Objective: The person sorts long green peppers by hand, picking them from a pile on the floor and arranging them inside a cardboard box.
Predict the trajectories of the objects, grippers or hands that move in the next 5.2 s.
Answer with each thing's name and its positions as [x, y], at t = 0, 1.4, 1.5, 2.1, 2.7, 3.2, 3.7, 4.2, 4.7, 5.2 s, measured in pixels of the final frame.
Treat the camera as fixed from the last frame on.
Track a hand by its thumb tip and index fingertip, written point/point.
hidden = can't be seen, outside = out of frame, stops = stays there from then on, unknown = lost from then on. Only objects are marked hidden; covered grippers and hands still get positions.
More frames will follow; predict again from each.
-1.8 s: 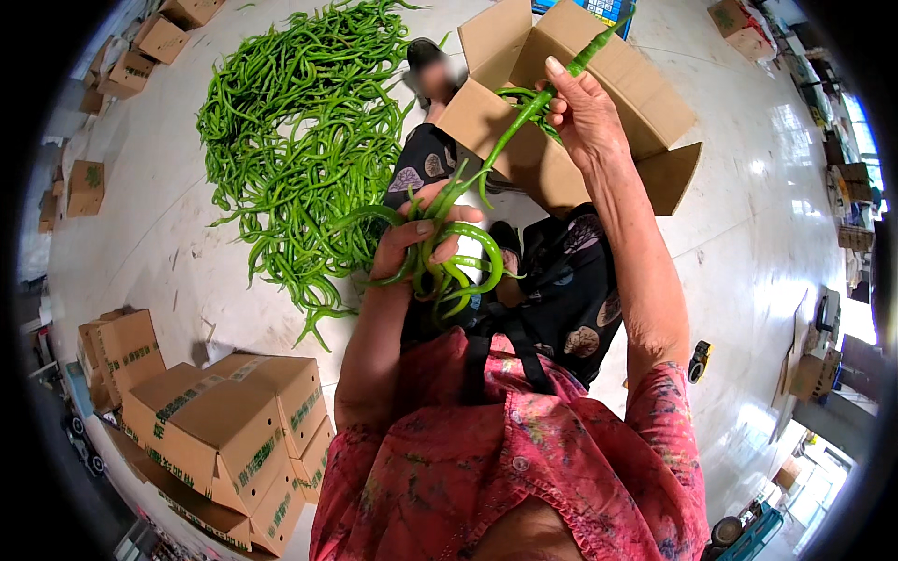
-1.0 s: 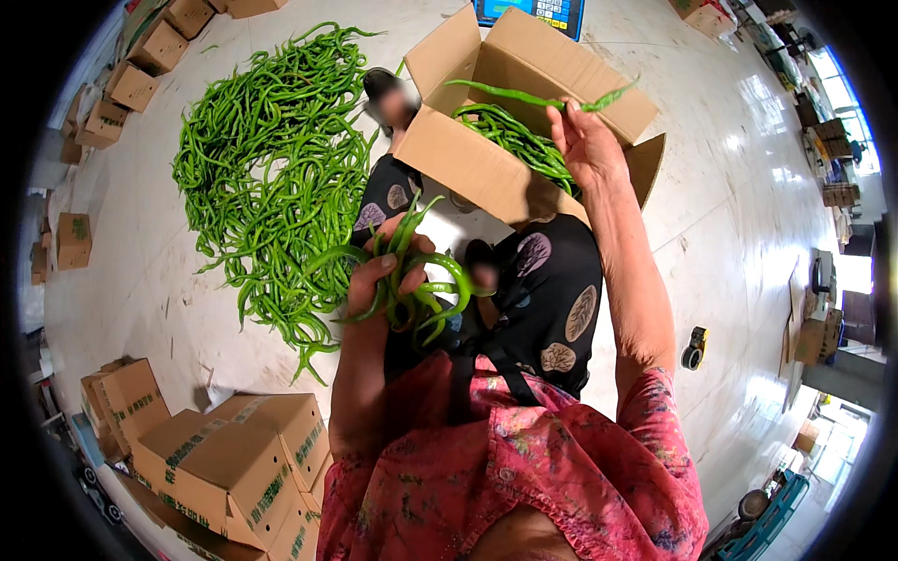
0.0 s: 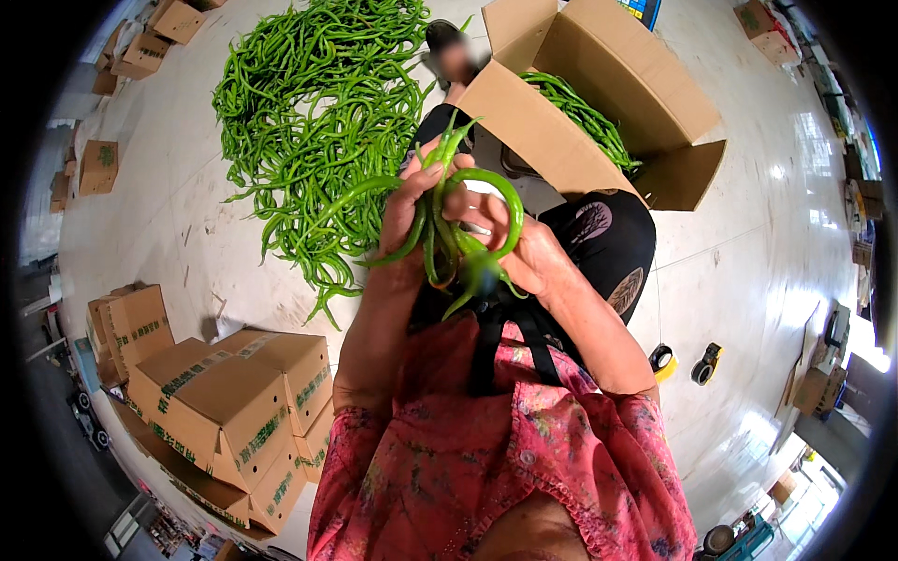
bunch of long green peppers: [449, 217] [504, 237] [507, 233] [533, 222] [530, 218] [528, 219] [519, 216] [538, 214] [553, 209] [543, 209]
curved green pepper: hidden [441, 209] [424, 164] [570, 77] hidden hidden hidden hidden hidden hidden
wavy green pepper: hidden [474, 301] [477, 296] [487, 275] [494, 269] [432, 151] [521, 78] hidden hidden hidden
long green pepper: hidden hidden hidden hidden hidden hidden hidden hidden [508, 212] [436, 149]
curled green pepper: [515, 210] [570, 250] [568, 252] [587, 251] [586, 243] [582, 247] [565, 250] [582, 252] [591, 243] [584, 244]
left hand: [436, 170]/[453, 143] [435, 197]/[436, 180] [438, 166]/[436, 150] [542, 65]/[538, 62] [489, 282]/[491, 265] [438, 186]/[451, 173] [533, 110]/[530, 95] [569, 135]/[564, 122] [496, 175]/[487, 173] [390, 117]/[393, 122]
right hand: [493, 194]/[454, 195] [484, 227]/[473, 226] [488, 223]/[473, 220] [521, 200]/[502, 195] [528, 192]/[506, 186] [515, 204]/[493, 201] [500, 210]/[482, 203] [521, 207]/[499, 192] [538, 193]/[522, 183] [522, 198]/[510, 200]

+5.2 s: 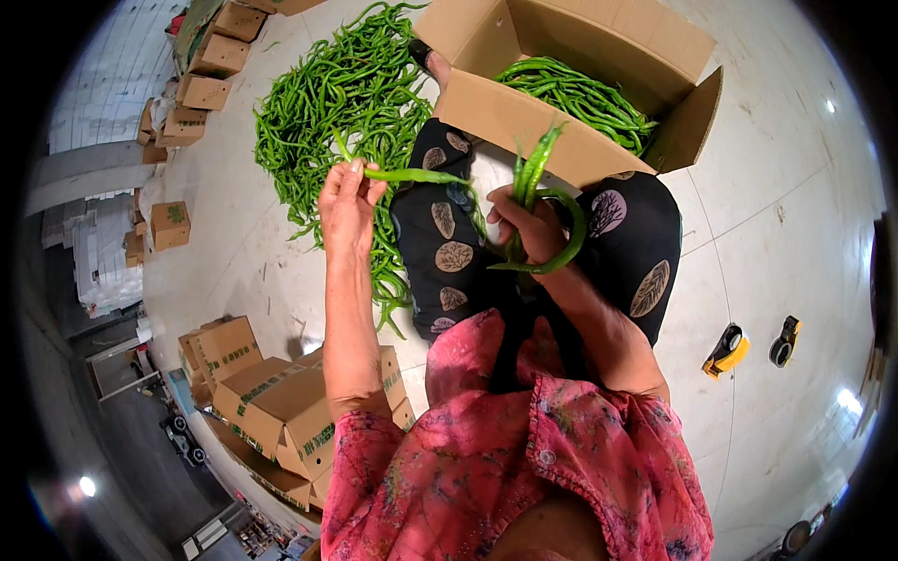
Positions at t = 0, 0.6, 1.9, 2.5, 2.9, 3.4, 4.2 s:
bunch of long green peppers: [526, 203] [516, 202] [464, 232] [502, 217] [509, 209] [509, 210] [504, 195]
long green pepper: [407, 175] [529, 81] hidden hidden hidden hidden hidden
curled green pepper: [578, 230] [565, 237] [413, 100] [503, 24] hidden hidden hidden
slender green pepper: hidden hidden hidden hidden [499, 201] [484, 214] [468, 88]
left hand: [357, 162]/[362, 165] [481, 54]/[482, 55] [411, 125]/[413, 120] [461, 44]/[460, 39] [457, 208]/[455, 199] [481, 249]/[484, 238] [459, 80]/[470, 75]
right hand: [498, 198]/[491, 202] [489, 207]/[482, 208] [464, 262]/[456, 258] [489, 209]/[469, 210] [501, 195]/[480, 189] [498, 199]/[473, 184] [492, 209]/[483, 205]

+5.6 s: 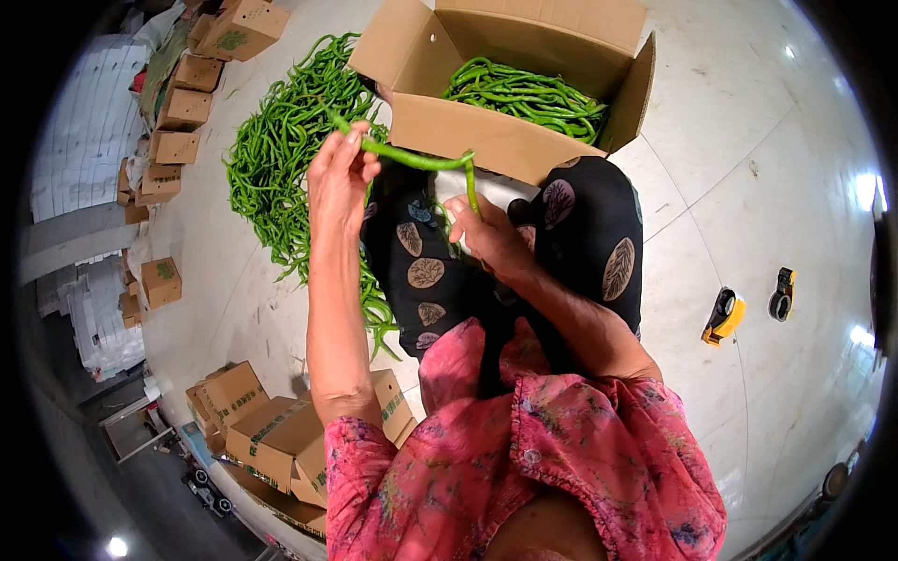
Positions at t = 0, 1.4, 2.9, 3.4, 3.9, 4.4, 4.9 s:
green pepper with orange tip: [473, 194] [445, 208] [404, 241] [396, 239] [386, 243] [399, 240] [419, 229]
left hand: [352, 134]/[364, 127] [401, 219]/[402, 206] [381, 243]/[385, 234] [375, 245]/[384, 234] [372, 250]/[381, 241] [370, 244]/[381, 240] [392, 235]/[400, 212]
right hand: [456, 208]/[449, 212] [442, 221]/[443, 252] [440, 230]/[430, 244] [435, 255]/[429, 240] [439, 255]/[423, 243] [440, 252]/[432, 213] [454, 228]/[451, 208]

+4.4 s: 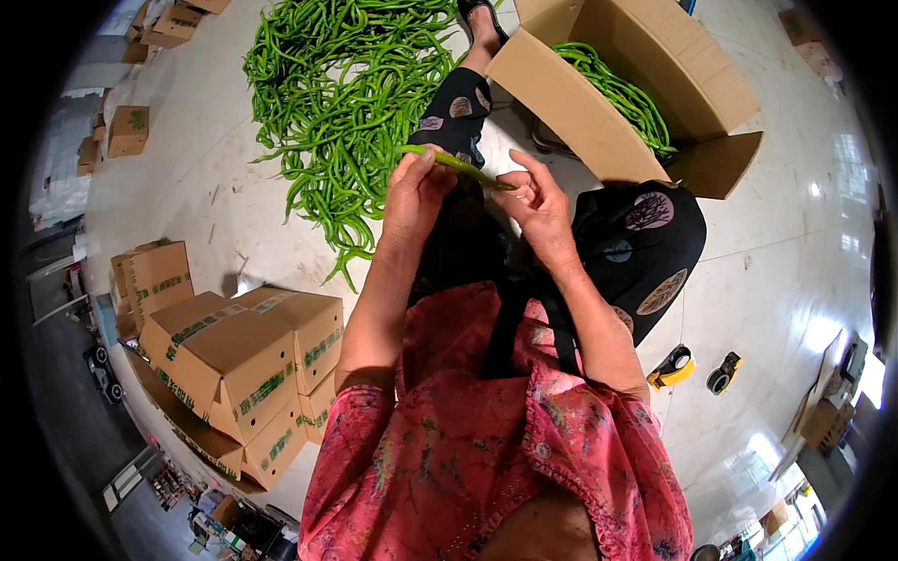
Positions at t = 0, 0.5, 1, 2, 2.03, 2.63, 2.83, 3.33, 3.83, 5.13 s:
green pepper with orange tip: [460, 165] [488, 165] [556, 111] hidden hidden hidden hidden hidden hidden hidden
left hand: [425, 154]/[437, 156] [458, 157]/[469, 139] [526, 95]/[534, 76] [401, 171]/[385, 155] [408, 166]/[389, 147] [434, 150]/[395, 126] [423, 153]/[398, 131] [415, 159]/[407, 137] [390, 121]/[392, 111] [295, 94]/[295, 95]
right hand: [501, 198]/[511, 157] [529, 182]/[534, 162] [523, 185]/[522, 173] [509, 197]/[506, 198] [509, 197]/[506, 198] [506, 199]/[506, 202] [506, 200]/[505, 203] [504, 199]/[506, 202] [504, 202]/[503, 201] [487, 206]/[482, 204]

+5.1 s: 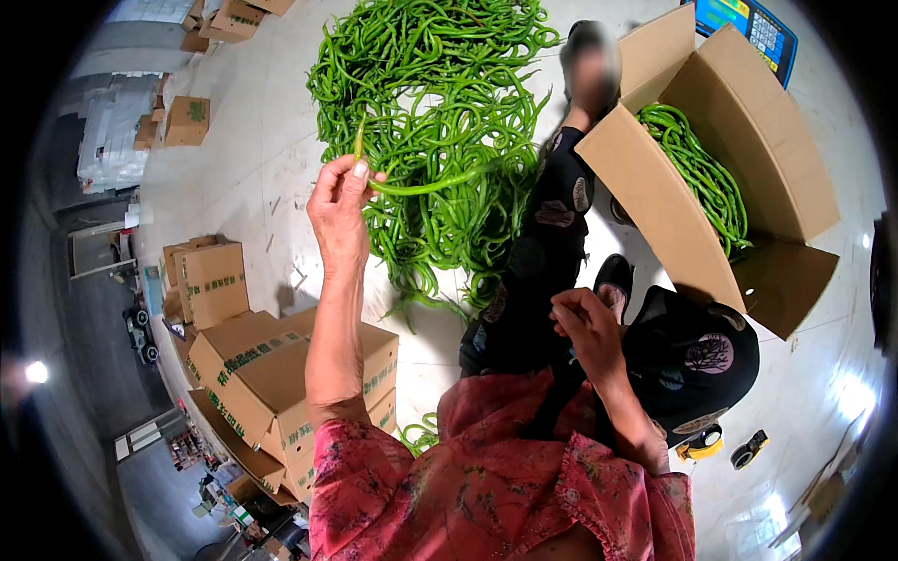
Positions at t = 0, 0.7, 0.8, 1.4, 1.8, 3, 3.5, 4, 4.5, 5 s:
long thin green pepper: [421, 188] [707, 186] [717, 186] hidden hidden hidden hidden hidden hidden hidden
handful of long green peppers: hidden hidden hidden hidden [494, 200] [479, 194] [425, 199] [406, 215] [417, 226] [401, 250]
left hand: [362, 165]/[362, 161] [657, 98]/[651, 92] [668, 94]/[663, 88] [424, 217]/[426, 211] [512, 220]/[487, 186] [491, 210]/[470, 178] [414, 211]/[403, 182] [393, 237]/[386, 211] [400, 247]/[395, 226] [406, 283]/[396, 253]
right hand: [560, 310]/[556, 305] [556, 316]/[554, 310] [557, 316]/[556, 310] [557, 316]/[552, 311] [557, 313]/[550, 309] [551, 316]/[543, 312] [538, 320]/[532, 314] [526, 322]/[522, 316] [519, 324]/[515, 320] [501, 328]/[497, 294]

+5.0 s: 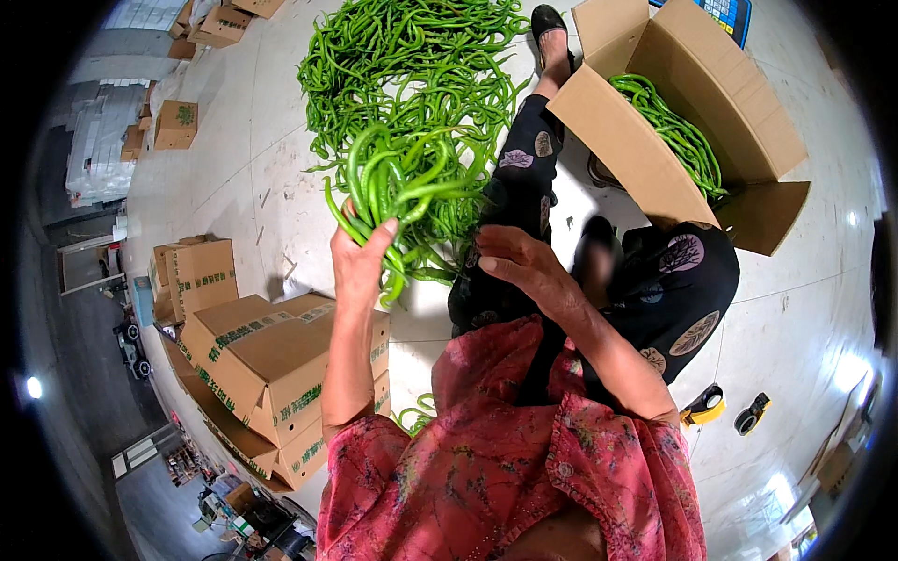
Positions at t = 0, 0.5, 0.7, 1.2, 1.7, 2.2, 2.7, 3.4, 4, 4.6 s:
handful of long green peppers: [390, 196] [562, 214] [589, 227] [613, 244] [733, 257] [768, 269] [782, 287] [774, 283] [771, 287] [778, 291]
small green pepper: hidden hidden hidden [392, 248] [416, 227] [440, 207] [486, 164] [430, 208] hidden hidden
arched green pepper: hidden hidden hidden [507, 277] [530, 267] [490, 193] [549, 146] [489, 175] hidden hidden
left hand: [395, 225]/[385, 200] [545, 287]/[542, 240] [561, 300]/[567, 257] [427, 251]/[432, 233] [504, 296]/[506, 271] [459, 230]/[461, 217] [509, 200]/[512, 181] [454, 239]/[449, 219] [423, 328]/[426, 327] [563, 243]/[559, 236]
right hand: [488, 260]/[482, 235] [539, 233]/[533, 215] [558, 231]/[557, 220] [599, 245]/[591, 214] [733, 258]/[724, 196] [788, 277]/[776, 210] [799, 309]/[793, 241] [794, 300]/[790, 231] [798, 298]/[787, 228] [810, 311]/[804, 240]

